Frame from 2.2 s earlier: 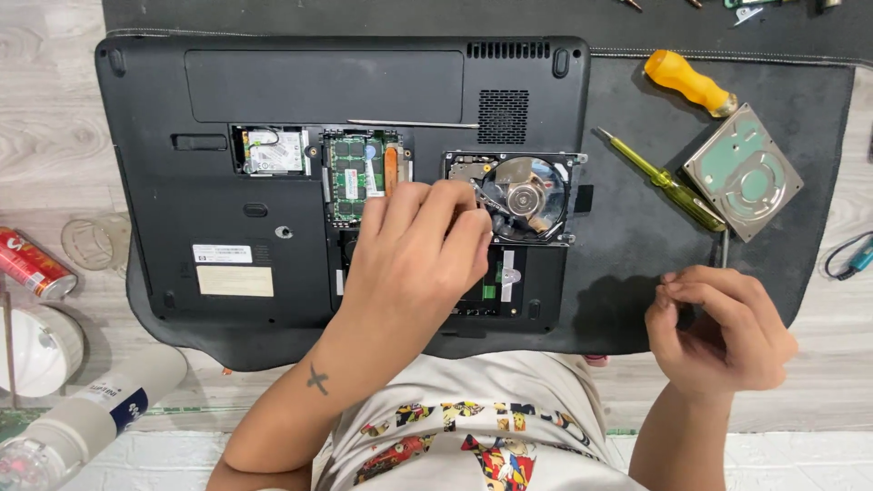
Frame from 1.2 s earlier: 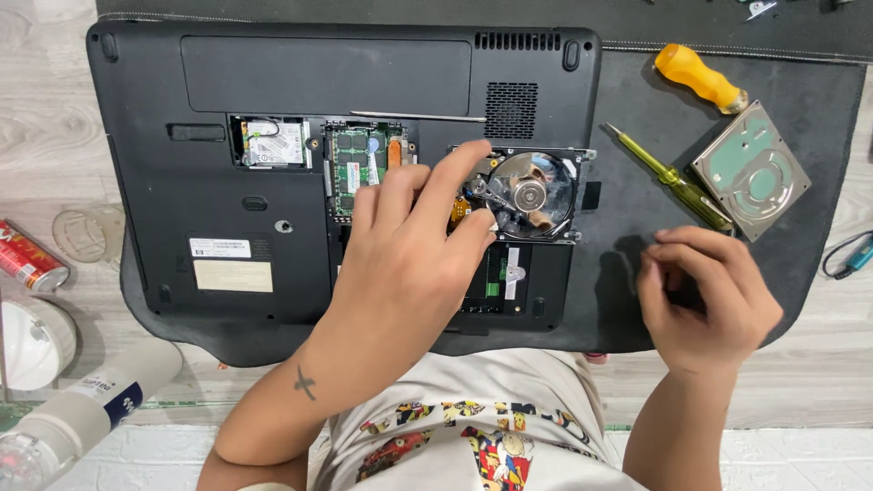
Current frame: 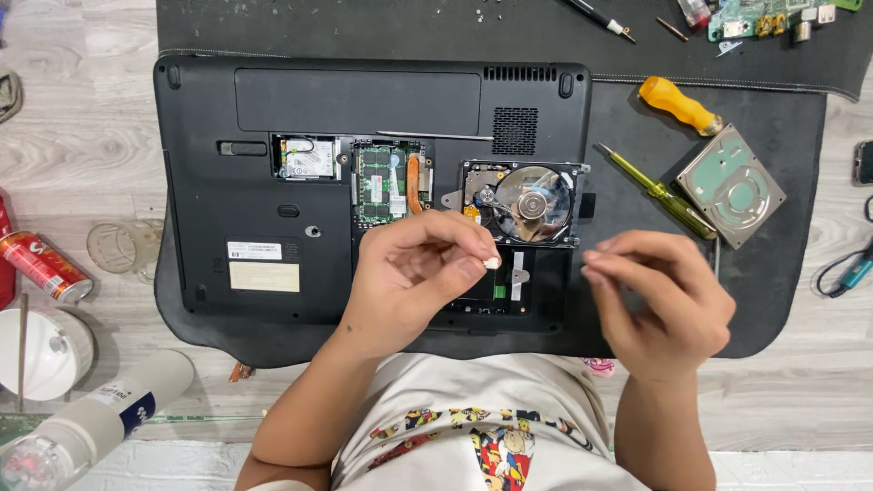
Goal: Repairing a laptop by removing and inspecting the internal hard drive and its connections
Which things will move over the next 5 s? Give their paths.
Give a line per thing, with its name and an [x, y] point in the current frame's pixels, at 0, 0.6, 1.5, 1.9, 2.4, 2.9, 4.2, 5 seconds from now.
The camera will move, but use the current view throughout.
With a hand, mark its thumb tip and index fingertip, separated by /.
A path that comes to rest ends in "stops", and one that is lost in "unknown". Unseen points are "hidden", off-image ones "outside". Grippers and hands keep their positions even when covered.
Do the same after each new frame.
small white plastic drive part: [492, 262] [499, 276] [498, 267] [499, 265] hidden hidden [508, 242] [506, 246]
left hand: [476, 273]/[477, 257] [483, 283]/[480, 265] [484, 277]/[484, 266] [482, 279]/[485, 262] [492, 283]/[498, 262] [488, 261]/[500, 230] [479, 262]/[491, 241] [482, 265]/[492, 245]
right hand: [588, 262]/[597, 256] [514, 284]/[517, 270] [512, 280]/[515, 271] [507, 274]/[514, 262] [520, 280]/[521, 275] [518, 264]/[513, 241] [533, 255]/[515, 236] [522, 256]/[513, 238]

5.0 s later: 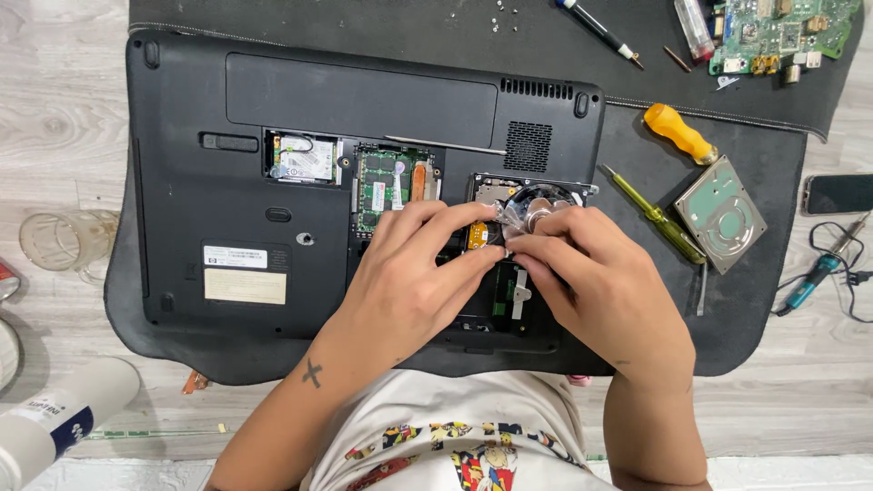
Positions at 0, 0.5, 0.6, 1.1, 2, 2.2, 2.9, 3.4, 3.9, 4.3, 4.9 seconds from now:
small white plastic drive part: [507, 252] [503, 257] [502, 257] [506, 260] [502, 267] [501, 270] [501, 275] [502, 274] [500, 255] stops
left hand: [482, 270]/[495, 250] [484, 268]/[491, 254] [481, 270]/[489, 252] [481, 269]/[489, 251] [491, 275]/[486, 261] [490, 279]/[487, 265] [487, 282]/[487, 270] [485, 278]/[488, 269] [482, 275]/[490, 251] stops
right hand: [521, 262]/[514, 244] [513, 259]/[513, 244] [516, 265]/[518, 247] [517, 272]/[517, 258] [513, 270]/[513, 259] [507, 273]/[519, 263] [510, 289]/[513, 280] [512, 286]/[515, 280] [518, 272]/[513, 258] [519, 272]/[509, 257] [526, 273]/[513, 256]

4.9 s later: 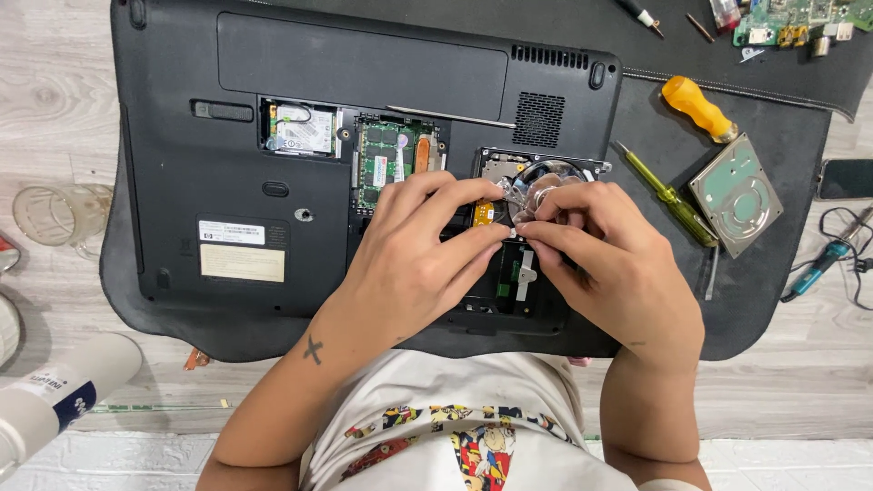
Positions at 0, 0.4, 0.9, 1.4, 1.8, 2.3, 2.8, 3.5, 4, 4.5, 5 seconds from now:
right hand: [537, 250]/[525, 231] [538, 244]/[526, 226] [662, 261]/[664, 241] [627, 254]/[632, 246] [567, 252]/[574, 243] [524, 243]/[527, 237] [536, 242]/[531, 233] [675, 227]/[698, 195] [678, 212]/[695, 188] [710, 263]/[733, 262] [747, 205]/[775, 182]

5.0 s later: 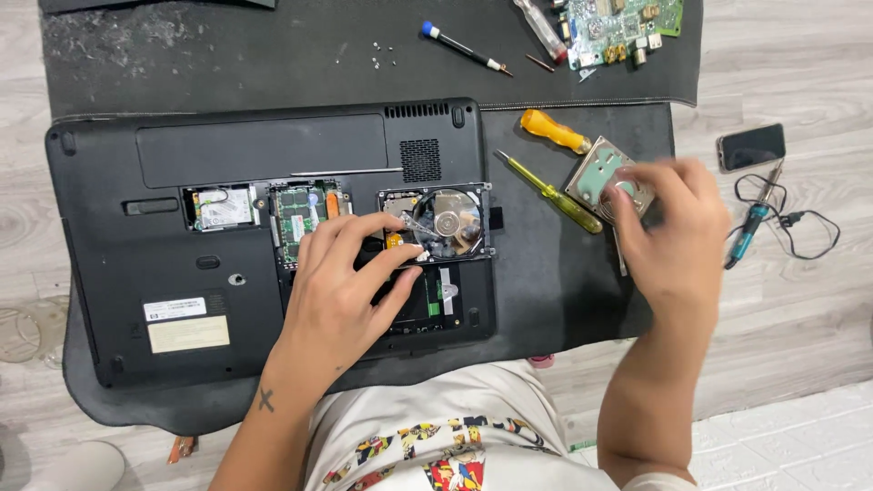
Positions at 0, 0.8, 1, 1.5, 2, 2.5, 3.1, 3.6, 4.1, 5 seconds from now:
yellow-orange handled screwdriver: [555, 131] [607, 81] [534, 193] [479, 247] [479, 256] [457, 247] [445, 251] [439, 273] [445, 267] [448, 267]
right hand: [611, 193]/[622, 171] [592, 122]/[593, 83] [503, 216]/[509, 188] [445, 266]/[453, 239] [444, 271]/[454, 245] [438, 274]/[455, 225] [449, 259]/[445, 245] [441, 281]/[436, 267] [426, 301]/[429, 276] [431, 292]/[450, 264]

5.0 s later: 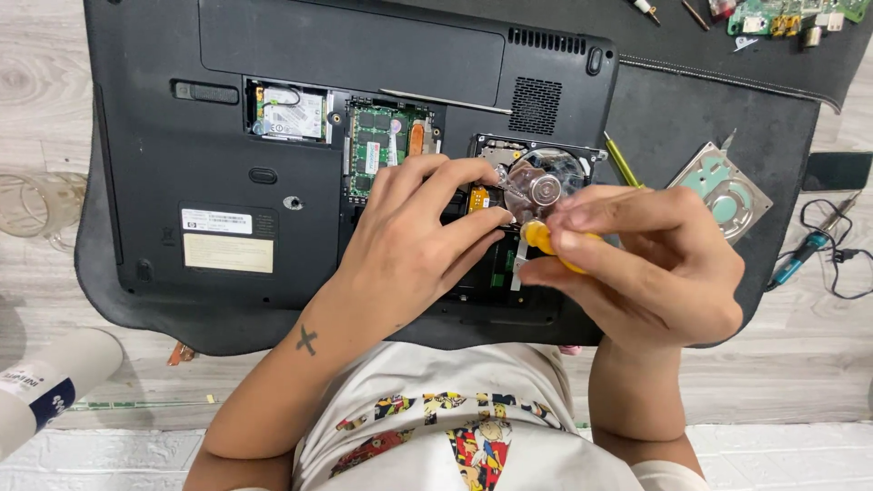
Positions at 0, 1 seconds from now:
right hand: [523, 267]/[562, 242] [528, 242]/[553, 220]

